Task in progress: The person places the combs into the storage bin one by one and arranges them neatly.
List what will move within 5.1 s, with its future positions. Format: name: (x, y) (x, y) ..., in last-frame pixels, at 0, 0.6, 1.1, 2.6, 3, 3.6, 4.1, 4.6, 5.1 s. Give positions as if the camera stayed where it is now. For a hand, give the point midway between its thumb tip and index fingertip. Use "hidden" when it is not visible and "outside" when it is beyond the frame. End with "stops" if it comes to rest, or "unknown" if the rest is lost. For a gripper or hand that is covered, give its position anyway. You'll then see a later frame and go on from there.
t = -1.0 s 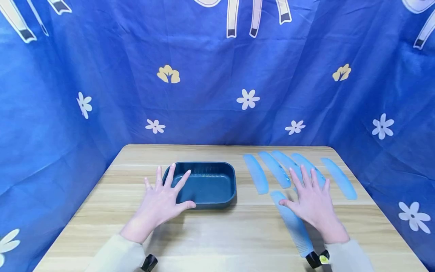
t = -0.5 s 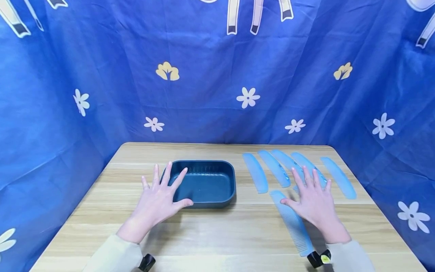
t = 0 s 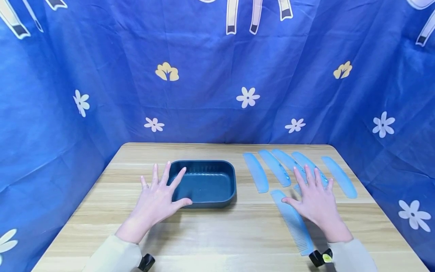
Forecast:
light blue plastic comb: (293, 221) (293, 221) (293, 221) (292, 221) (292, 221) (289, 218) (280, 205) (271, 196) (261, 184)
left hand: (177, 184) (162, 176) (152, 175) (151, 179) stops
right hand: (278, 184) (286, 184) (282, 195) (279, 214) (280, 213) (277, 206) (271, 195) (262, 186) (251, 176)

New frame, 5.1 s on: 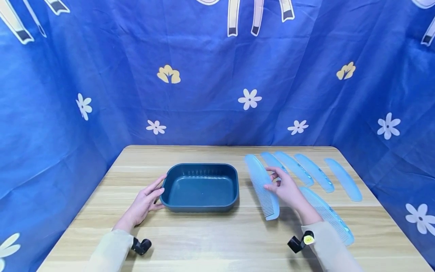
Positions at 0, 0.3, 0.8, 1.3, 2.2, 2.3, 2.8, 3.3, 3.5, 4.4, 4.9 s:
light blue plastic comb: (263, 187) (255, 180) (240, 170) (224, 166) (208, 177) (206, 179) (203, 188) (201, 198) stops
right hand: (253, 178) (246, 171) (231, 162) (215, 159) (196, 169) (194, 171) (189, 184) (187, 192) (189, 192) (202, 172) (213, 166)

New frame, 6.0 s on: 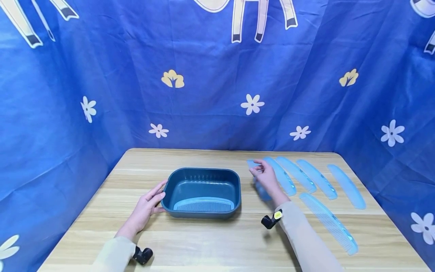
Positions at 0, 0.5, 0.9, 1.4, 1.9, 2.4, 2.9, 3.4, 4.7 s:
light blue plastic comb: (260, 182) (260, 182) (260, 182) (259, 180) (258, 181) (257, 182) (256, 181) (256, 178) (246, 167)
right hand: (241, 165) (249, 168) (250, 174) (248, 176) (248, 177) (248, 177) (247, 175) (246, 171) (238, 161)

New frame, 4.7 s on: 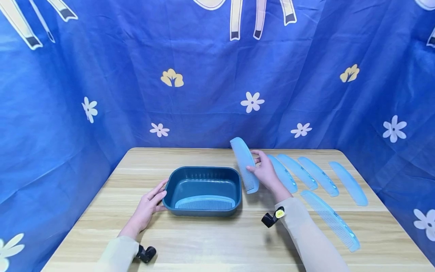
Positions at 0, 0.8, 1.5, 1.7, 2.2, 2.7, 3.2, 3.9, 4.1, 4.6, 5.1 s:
light blue plastic comb: (245, 165) (229, 164) (216, 170) (213, 173) (210, 180) (210, 186) stops
right hand: (238, 159) (221, 158) (208, 165) (204, 168) (201, 175) (199, 183) (201, 180) (203, 172) (204, 171) (211, 166) (221, 163)

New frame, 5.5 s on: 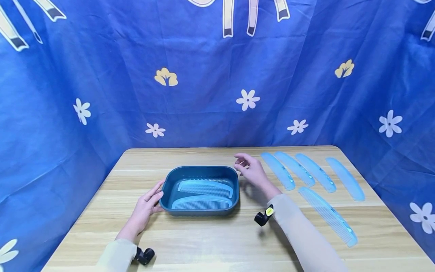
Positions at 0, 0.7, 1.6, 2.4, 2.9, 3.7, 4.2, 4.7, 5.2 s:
right hand: (223, 161) (235, 161) (252, 161) (267, 161) (269, 165) stops

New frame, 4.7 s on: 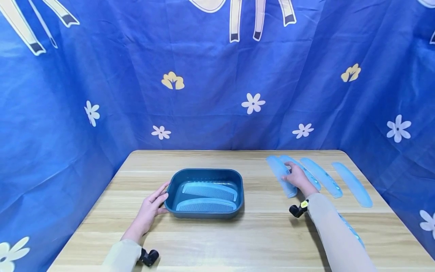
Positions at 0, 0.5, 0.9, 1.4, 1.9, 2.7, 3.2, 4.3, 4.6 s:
light blue plastic comb: (283, 176) (282, 175) (280, 173) (276, 172) (271, 168) (262, 165) (252, 165) (224, 173) (220, 177)
right hand: (273, 170) (273, 168) (271, 166) (268, 164) (263, 163) (254, 160) (244, 161) (215, 167) (210, 171)

